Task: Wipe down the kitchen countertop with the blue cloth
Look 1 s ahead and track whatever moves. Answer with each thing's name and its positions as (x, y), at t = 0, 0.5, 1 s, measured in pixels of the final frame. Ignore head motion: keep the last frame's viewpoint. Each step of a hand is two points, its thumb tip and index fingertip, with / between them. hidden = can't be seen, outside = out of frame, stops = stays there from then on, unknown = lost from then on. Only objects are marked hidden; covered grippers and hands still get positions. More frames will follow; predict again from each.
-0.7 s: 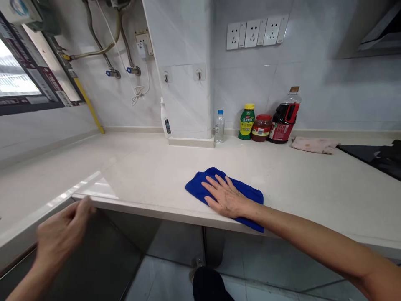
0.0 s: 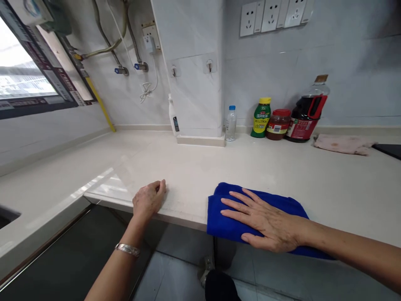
blue cloth: (262, 217) (220, 198) (210, 175)
right hand: (244, 241)/(222, 213) (204, 211)/(191, 196) (194, 177)/(190, 168)

